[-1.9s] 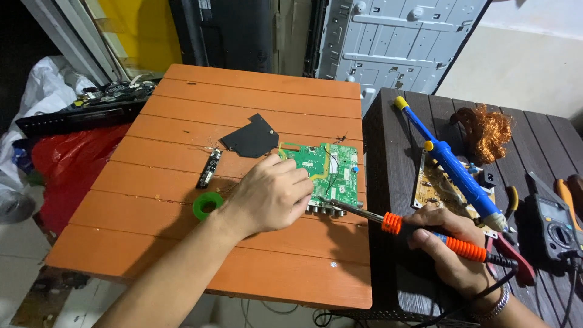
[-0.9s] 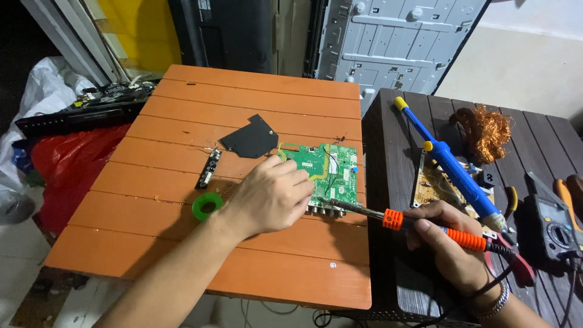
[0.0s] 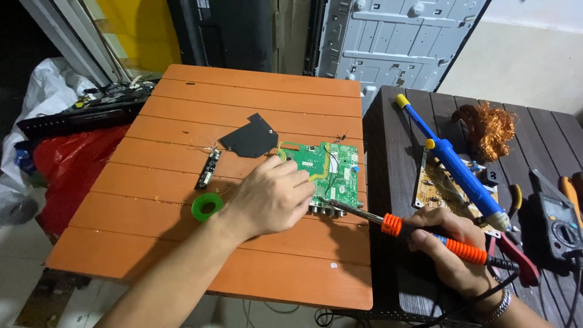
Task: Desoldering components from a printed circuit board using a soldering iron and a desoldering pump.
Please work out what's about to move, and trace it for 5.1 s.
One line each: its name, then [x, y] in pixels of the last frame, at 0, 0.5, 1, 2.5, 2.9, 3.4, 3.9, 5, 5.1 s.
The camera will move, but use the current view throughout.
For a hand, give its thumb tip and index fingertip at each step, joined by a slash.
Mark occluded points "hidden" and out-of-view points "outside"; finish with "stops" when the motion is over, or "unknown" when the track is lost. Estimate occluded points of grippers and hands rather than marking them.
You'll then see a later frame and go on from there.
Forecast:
right hand: [415, 231]/[407, 227] [416, 230]/[408, 225] [413, 242]/[408, 235] [420, 229]/[408, 224] [417, 230]/[408, 225] [418, 228]/[408, 224] stops

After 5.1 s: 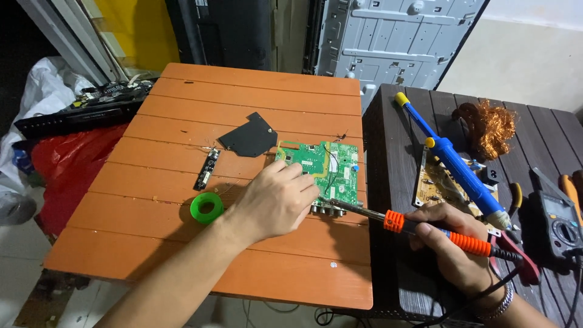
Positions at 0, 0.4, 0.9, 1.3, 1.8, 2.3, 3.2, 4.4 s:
left hand: [308, 192]/[300, 201] [309, 191]/[301, 201] [307, 189]/[302, 202] [308, 184]/[306, 185] [298, 183]/[294, 181] [298, 184]/[294, 182] [303, 190]/[301, 195] [305, 192]/[300, 198]

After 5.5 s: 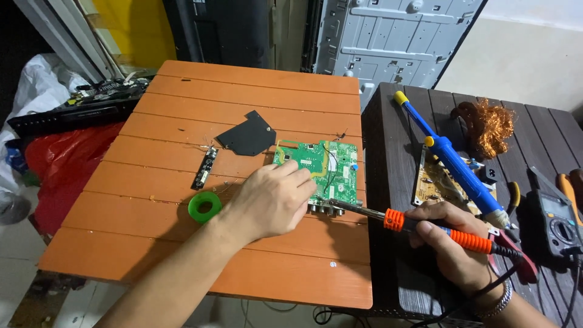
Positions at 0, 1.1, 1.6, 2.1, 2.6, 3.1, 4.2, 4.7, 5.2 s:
orange-handled soldering iron: [414, 225] [413, 225] [413, 225] [413, 224] [414, 225] [414, 215] [409, 189] [409, 189] [410, 194]
left hand: [304, 193]/[302, 195] [305, 191]/[303, 195] [307, 192]/[302, 196] [306, 190]/[302, 197] [297, 188]/[301, 183] [299, 191]/[301, 188] [300, 191]/[298, 194] stops
right hand: [422, 223]/[410, 218] [421, 223]/[410, 219] [421, 223]/[410, 215] [419, 222]/[411, 218] [420, 221]/[409, 218] [422, 212]/[408, 208] [417, 187]/[406, 183] [414, 188]/[404, 184] [417, 198]/[406, 189]

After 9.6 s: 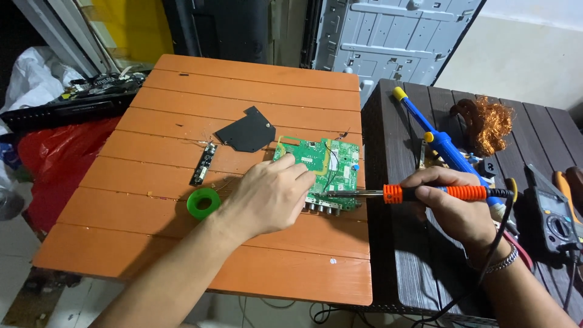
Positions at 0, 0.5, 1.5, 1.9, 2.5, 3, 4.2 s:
small blue-handled tool: hidden hidden hidden [289, 184] [300, 197] [303, 200] hidden
left hand: [304, 186]/[300, 189] [303, 187]/[298, 191] [297, 187]/[299, 194] [289, 177]/[290, 173] [299, 194]/[301, 186] [301, 195]/[305, 189] [299, 193]/[305, 191]

